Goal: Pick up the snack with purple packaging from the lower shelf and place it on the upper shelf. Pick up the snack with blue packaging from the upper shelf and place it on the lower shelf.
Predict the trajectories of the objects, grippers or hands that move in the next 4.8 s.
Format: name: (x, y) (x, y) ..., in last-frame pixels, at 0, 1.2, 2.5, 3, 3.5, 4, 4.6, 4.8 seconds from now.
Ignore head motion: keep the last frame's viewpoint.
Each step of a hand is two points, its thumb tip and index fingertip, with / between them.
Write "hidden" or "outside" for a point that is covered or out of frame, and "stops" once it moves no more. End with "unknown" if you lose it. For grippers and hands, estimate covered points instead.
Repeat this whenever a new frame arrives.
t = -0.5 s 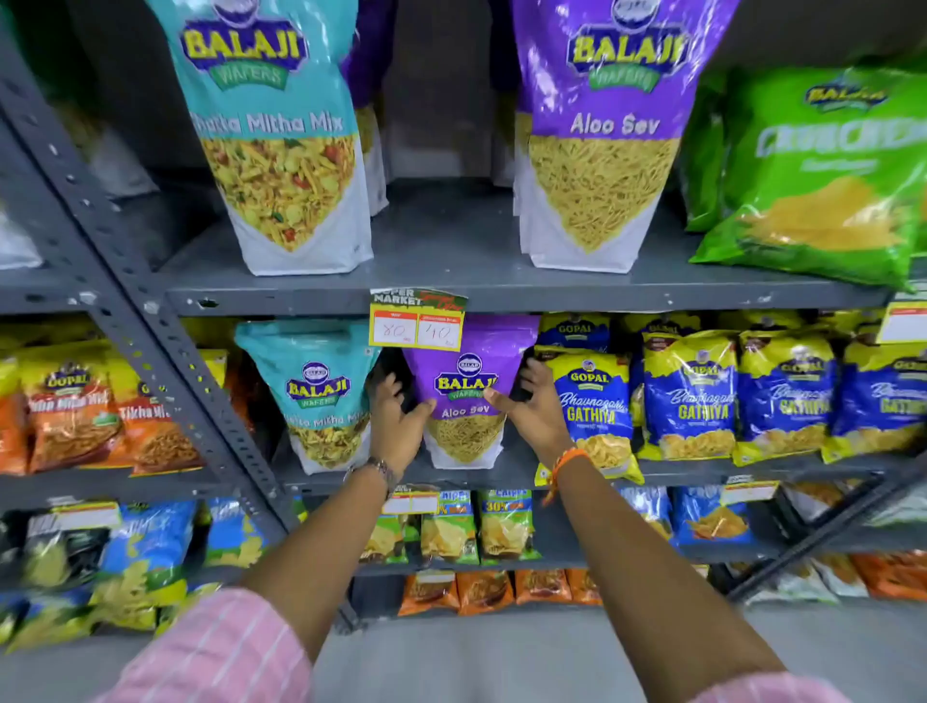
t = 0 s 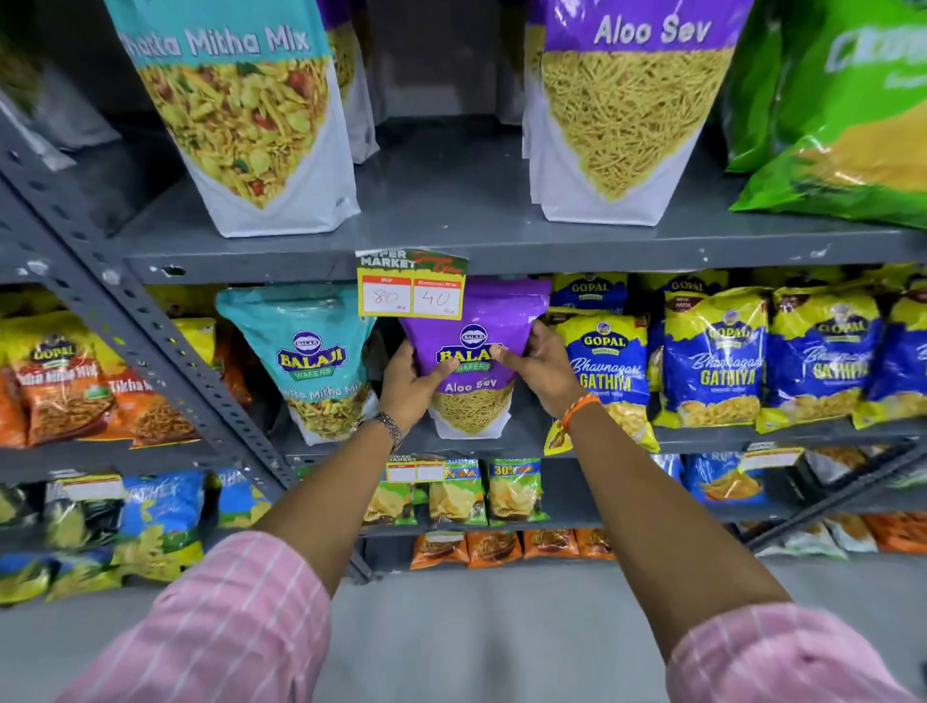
purple Balaji Aloo Sev bag: (471, 359) (469, 116) (439, 21) stops
teal Balaji Khatta Mitha Mix bag: (237, 75) (237, 75) (248, 47) (245, 66) (194, 65) (380, 422) (476, 387) (476, 357)
left hand: (453, 366)/(436, 342) outside (173, 55)/(133, 73) (193, 118)/(160, 72) (126, 139)/(82, 81) (333, 509)/(309, 420) (462, 439)/(449, 403) (462, 394)/(443, 358)
right hand: (491, 353)/(504, 332) outside (267, 134)/(290, 36) (245, 131)/(269, 52) (209, 134)/(215, 60) (388, 492)/(408, 421) (500, 424)/(509, 393) (501, 389)/(511, 359)

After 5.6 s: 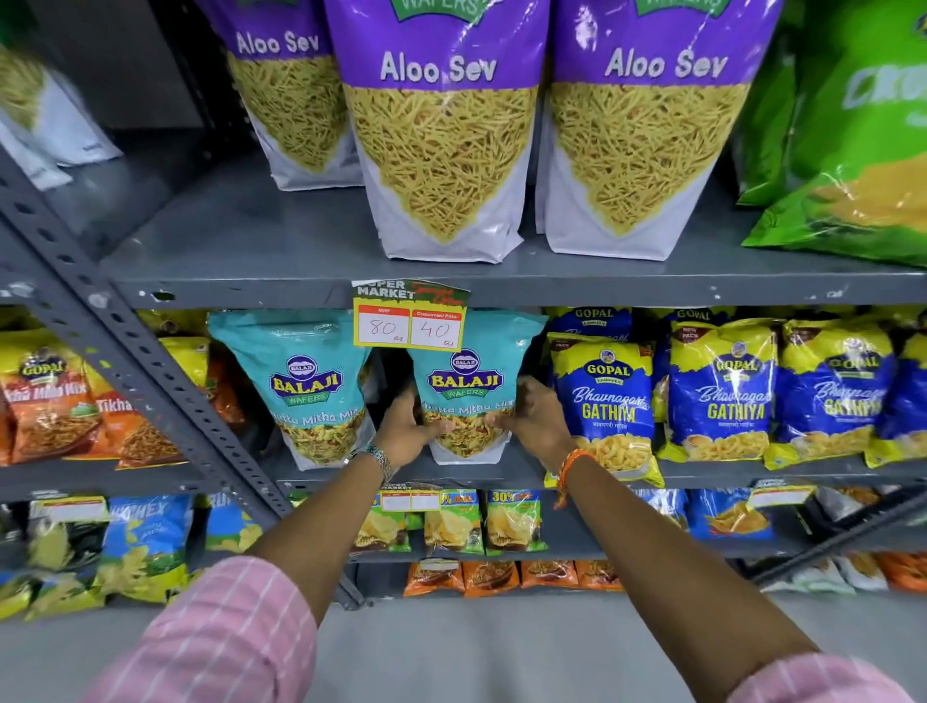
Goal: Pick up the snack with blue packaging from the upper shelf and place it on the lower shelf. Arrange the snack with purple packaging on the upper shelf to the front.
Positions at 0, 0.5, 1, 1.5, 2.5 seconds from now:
purple Balaji Aloo Sev bag: (442, 84) (442, 84) (440, 56) (307, 32) (229, 67)
left hand: (453, 427)/(437, 388) (374, 376)/(359, 360) (419, 153)/(381, 104) (293, 145)/(258, 97) (206, 183)/(169, 117)
right hand: (489, 424)/(505, 391) (565, 304)/(600, 284) (455, 159)/(502, 113) (343, 145)/(387, 95) (263, 184)/(329, 144)

